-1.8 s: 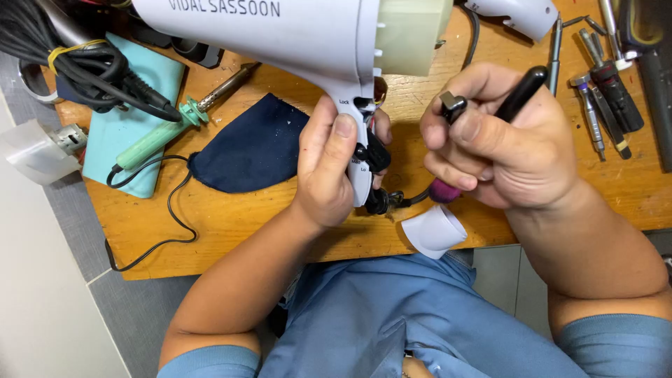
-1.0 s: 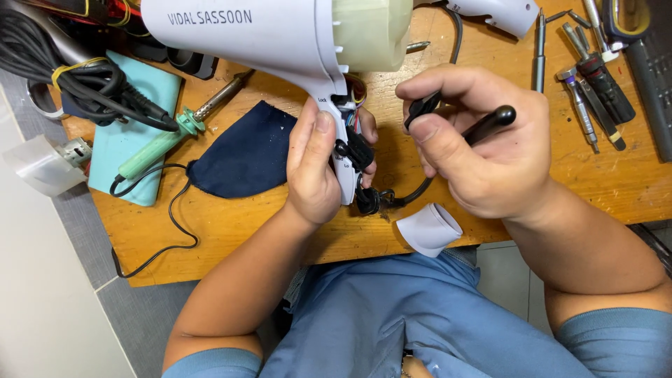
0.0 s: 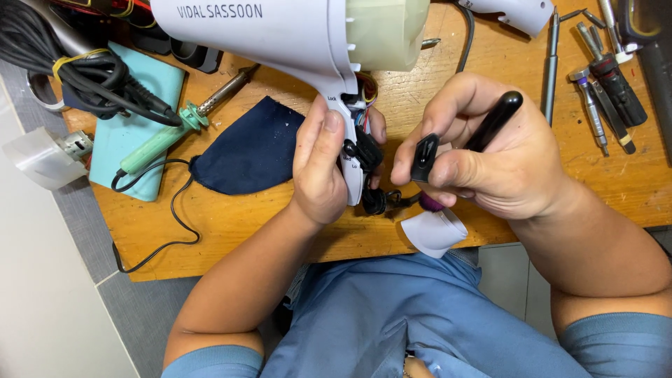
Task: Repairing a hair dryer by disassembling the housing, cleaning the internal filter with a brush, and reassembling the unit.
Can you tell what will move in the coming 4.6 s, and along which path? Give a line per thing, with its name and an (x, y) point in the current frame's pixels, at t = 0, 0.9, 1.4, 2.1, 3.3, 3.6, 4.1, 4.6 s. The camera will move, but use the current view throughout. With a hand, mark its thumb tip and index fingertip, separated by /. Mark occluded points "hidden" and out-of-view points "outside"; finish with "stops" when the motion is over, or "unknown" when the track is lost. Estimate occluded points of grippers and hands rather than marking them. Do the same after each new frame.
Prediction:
white Vidal Sassoon hair dryer body: (304, 38) (335, 52) (339, 44) (360, 43) (355, 62) (357, 65) (344, 54) (354, 58)
small black switch button: (424, 158) (389, 121) (384, 111) (384, 108) hidden hidden hidden hidden
black-handled brush with pink bristles: (478, 139) (463, 169) (454, 147) (454, 167) (402, 155) (390, 146) (392, 143) (395, 154)
black power cord with strain relief: (383, 201) (399, 205) (394, 204) (388, 201) (374, 209) (372, 211) (371, 202) (370, 203)
left hand: (336, 115)/(361, 117) (371, 143)/(385, 128) (369, 132)/(384, 127) (362, 122)/(389, 101) (332, 93)/(384, 142) (328, 99)/(383, 158) (307, 85)/(388, 84) (324, 90)/(386, 141)
right hand: (440, 170)/(433, 134) (391, 134)/(402, 120) (397, 120)/(396, 112) (392, 135)/(413, 99) (406, 142)/(363, 94) (393, 138)/(365, 100) (379, 136)/(344, 85) (395, 142)/(353, 91)

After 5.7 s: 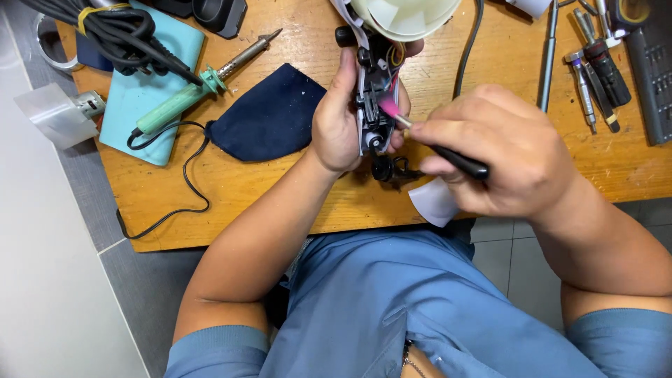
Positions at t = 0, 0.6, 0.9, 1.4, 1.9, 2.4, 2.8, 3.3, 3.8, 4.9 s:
white Vidal Sassoon hair dryer body: (380, 37) (382, 76) (396, 76) (428, 66) (434, 60) (439, 58) (390, 40) (360, 39) (348, 37) (293, 46)
black-handled brush with pink bristles: (436, 145) (516, 181) (467, 203) (467, 175) (485, 174) (528, 193) (531, 192) (524, 173) (557, 176) (527, 167)
black power cord with strain relief: (390, 169) (406, 174) (434, 163) (463, 151) (468, 151) (484, 164) (472, 148) (469, 140) (477, 135) (464, 132)
left hand: (345, 53)/(401, 105) (407, 102)/(400, 73) (426, 68)/(414, 62) (464, 43)/(441, 44) (467, 33)/(453, 42) (463, 24)/(474, 45) (453, 46)/(444, 50) (471, 55)/(464, 65) (455, 49)/(442, 62) (436, 52)/(432, 54)
right hand: (424, 168)/(412, 132) (500, 188)/(483, 161) (409, 200)/(439, 144) (448, 149)/(445, 111) (447, 154)/(449, 110) (444, 174)/(511, 122) (457, 170)/(495, 119) (460, 172)/(487, 116) (475, 165)/(513, 112) (452, 165)/(480, 116)

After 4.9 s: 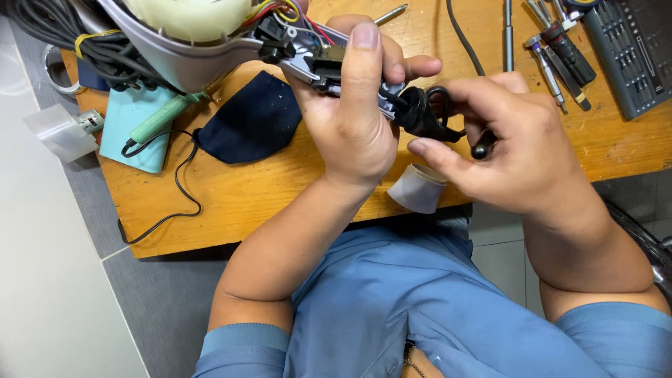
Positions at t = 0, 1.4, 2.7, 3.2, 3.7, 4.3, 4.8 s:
white Vidal Sassoon hair dryer body: (236, 37) (203, 46) (231, 35) (233, 24) (232, 20) (236, 23) (217, 28)
black-handled brush with pink bristles: (485, 143) (472, 164) (467, 147) (511, 96) (489, 96) (481, 119) (484, 117)
black power cord with strain relief: (423, 116) (419, 113) (410, 100) (422, 72) (410, 63) (422, 90) (418, 95)
left hand: (362, 32)/(365, 37) (344, 46)/(289, 13) (342, 24)/(316, 8) outside outside (363, 12)/(352, 21) (350, 11)/(354, 30)
right hand: (416, 148)/(436, 99) (409, 134)/(432, 107) (403, 124)/(414, 88) (435, 80)/(434, 59) (423, 81)/(437, 74) (415, 122)/(419, 69) (413, 124)/(419, 67)

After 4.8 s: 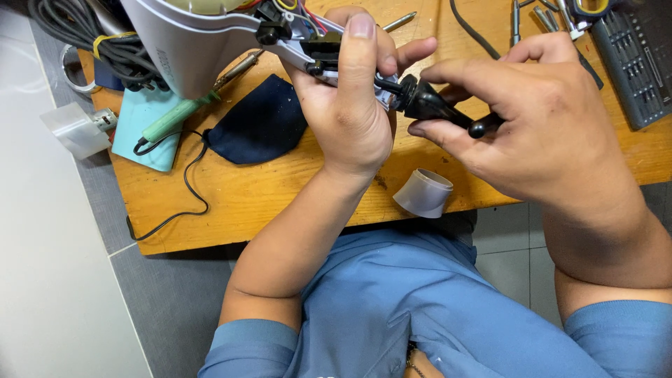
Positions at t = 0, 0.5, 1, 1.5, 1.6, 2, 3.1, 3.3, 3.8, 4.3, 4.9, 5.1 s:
white Vidal Sassoon hair dryer body: (231, 34) (232, 26) (215, 39) (225, 35) (228, 36) (246, 32) (251, 21) (248, 19) (275, 19) (252, 53) (261, 75) (262, 72)
black-handled brush with pink bristles: (488, 124) (487, 136) (472, 151) (466, 142) (461, 142) (462, 138) (483, 112) (522, 86) (479, 107) (431, 163) (441, 150) (444, 142)
black power cord with strain relief: (424, 101) (421, 97) (416, 99) (409, 98) (409, 101) (412, 105) (421, 82) (455, 58) (434, 76) (400, 123) stops
left hand: (360, 19)/(363, 37) (354, 19)/(374, 52) (343, 23)/(342, 25) (360, 32)/(325, 2) (356, 33)/(320, 5) (363, 34)/(321, 3) (325, 13)/outside (389, 12)/outside (378, 55)/(370, 17) (385, 140)/(357, 81) (376, 151)/(346, 116) (376, 147)/(346, 113)
right hand: (419, 130)/(425, 73) (422, 122)/(436, 90) (418, 114)/(424, 87) (408, 123)/(416, 85) (401, 126)/(421, 98) (405, 132)/(435, 116) (427, 104)/(452, 103) (463, 67)/(463, 66) (429, 101)/(459, 86) (408, 127)/(409, 108) (394, 138)/(410, 131) (396, 130)/(411, 127)

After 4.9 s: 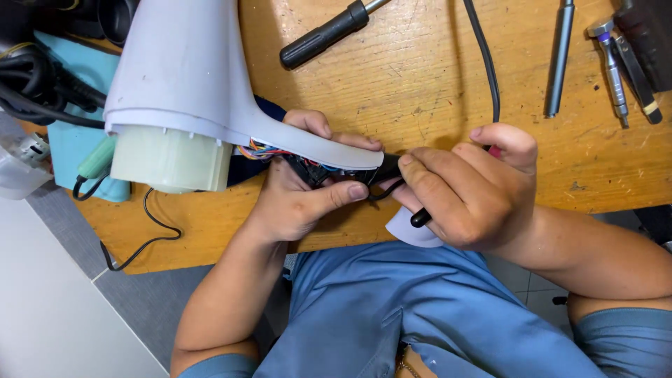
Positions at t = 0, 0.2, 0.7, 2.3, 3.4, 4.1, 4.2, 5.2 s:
white Vidal Sassoon hair dryer body: (200, 105) (201, 99) (199, 86) (194, 82) (219, 54) outside outside (100, 82)
black-handled brush with pink bristles: (446, 196) (450, 184) (462, 240) hidden (457, 175) (595, 110) (598, 103) outside
black power cord with strain relief: (391, 168) (392, 161) (404, 147) (383, 165) (386, 161) (389, 150) (387, 146) (381, 162)
white concentrator nozzle: (413, 230) (413, 230) (402, 231) (530, 137) stops
white rear housing with grille: hidden hidden hidden outside (343, 15) outside outside outside
left hand: (363, 191)/(324, 142) (364, 185)/(324, 138) (367, 165)/(328, 121) (361, 158)/(305, 73) (365, 146)/(338, 101) (379, 92)/(347, 50) (382, 94)/(350, 58) outside
right hand: (385, 180)/(407, 163) (389, 165)/(409, 157) (408, 254)/(383, 222) outside (395, 159)/(402, 82) (539, 72)/(473, 71) (541, 68)/(479, 68) outside

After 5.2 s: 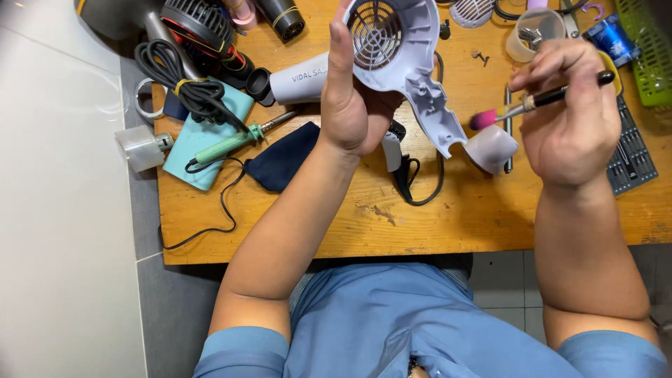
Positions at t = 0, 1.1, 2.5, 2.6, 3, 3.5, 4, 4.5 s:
black-handled brush with pink bristles: (541, 100) (484, 116) (529, 60) (556, 51) (571, 46) (472, 107) (557, 68) (514, 83)
white rear housing with grille: (404, 63) (418, 37) (440, 65) (433, 63) (438, 73) (446, 82) (416, 91) (409, 89)
left hand: (338, 27)/outside (370, 14)/outside (453, 43)/(427, 16) (447, 41)/(420, 16) (433, 40)/(425, 22) (421, 28)/(452, 20) (368, 29)/(420, 21) (350, 23)/(420, 15)
right hand: (575, 77)/(533, 74) (473, 121)/(481, 110) (512, 57)/(526, 46) (537, 54)/(546, 41) (548, 59)/(556, 38) (460, 117)/(463, 104) (544, 82)/(537, 68) (514, 74)/(518, 73)

